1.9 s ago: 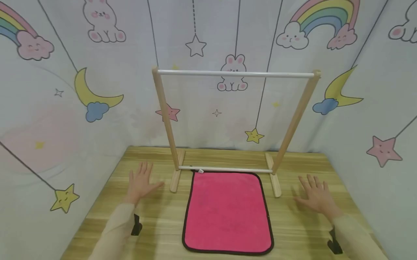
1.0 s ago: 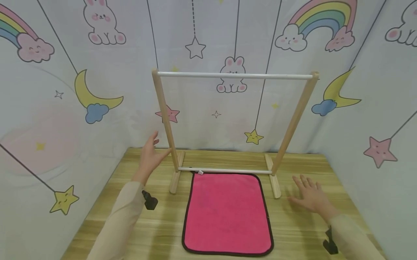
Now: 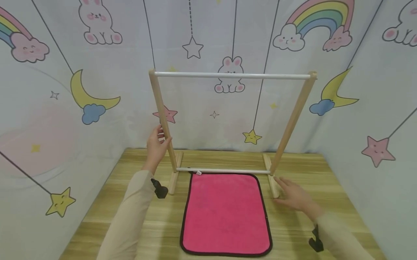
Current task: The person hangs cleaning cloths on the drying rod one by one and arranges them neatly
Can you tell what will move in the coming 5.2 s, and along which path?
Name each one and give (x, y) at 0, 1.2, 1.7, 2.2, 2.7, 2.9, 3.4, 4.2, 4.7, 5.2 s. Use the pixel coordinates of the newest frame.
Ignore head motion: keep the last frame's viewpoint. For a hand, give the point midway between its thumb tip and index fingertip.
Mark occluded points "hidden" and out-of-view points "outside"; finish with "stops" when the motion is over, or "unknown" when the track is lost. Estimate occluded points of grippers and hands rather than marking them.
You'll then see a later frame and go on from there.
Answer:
pink cleaning cloth with black trim: (225, 212) (225, 212) (225, 212) (226, 213) (225, 213) (225, 213) (225, 214) (226, 213) (227, 205) (230, 194)
right hand: (269, 187) (242, 181) (241, 182) (237, 188) (236, 192) (234, 193) (235, 193) (233, 185) (232, 178) (233, 170)

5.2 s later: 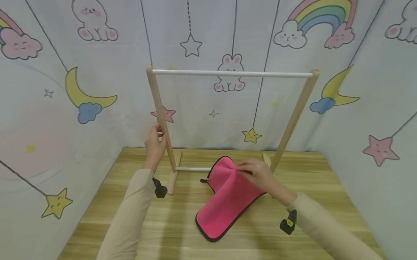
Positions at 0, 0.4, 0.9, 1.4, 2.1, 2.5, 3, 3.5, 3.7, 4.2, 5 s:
pink cleaning cloth with black trim: (230, 195) (235, 186) (242, 164) (242, 152) (247, 113) (248, 92) (249, 101) (248, 103) (248, 103) (247, 104) (250, 96)
right hand: (232, 170) (236, 162) (239, 142) (240, 124) (248, 77) (257, 51) (258, 68) (255, 74) (253, 74) (250, 71) (261, 59)

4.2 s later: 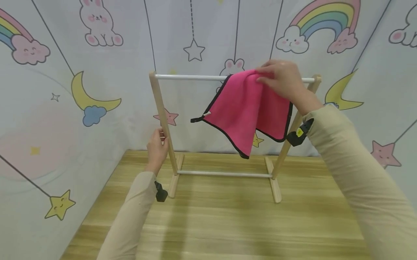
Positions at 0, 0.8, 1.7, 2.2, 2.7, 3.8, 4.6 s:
pink cleaning cloth with black trim: (249, 108) (252, 100) (252, 107) (252, 106) (250, 98) (249, 106) (247, 104)
left hand: (164, 133) (164, 133) (164, 133) (164, 134) (164, 133) (214, 126) (200, 106)
right hand: (252, 75) (263, 63) (252, 79) (250, 74) (253, 60) (251, 76) (254, 67)

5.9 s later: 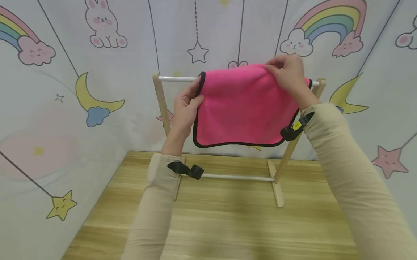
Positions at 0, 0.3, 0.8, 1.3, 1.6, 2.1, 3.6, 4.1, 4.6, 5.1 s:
pink cleaning cloth with black trim: (248, 106) (250, 110) (249, 110) (249, 110) (249, 110) (248, 110) (241, 101) stops
left hand: (199, 89) (199, 93) (198, 95) (196, 96) (197, 96) (194, 92) (185, 109) (186, 113) stops
right hand: (260, 67) (260, 73) (271, 86) (293, 112) (293, 109) (297, 97) (286, 109) (284, 115) (285, 112) (285, 111)

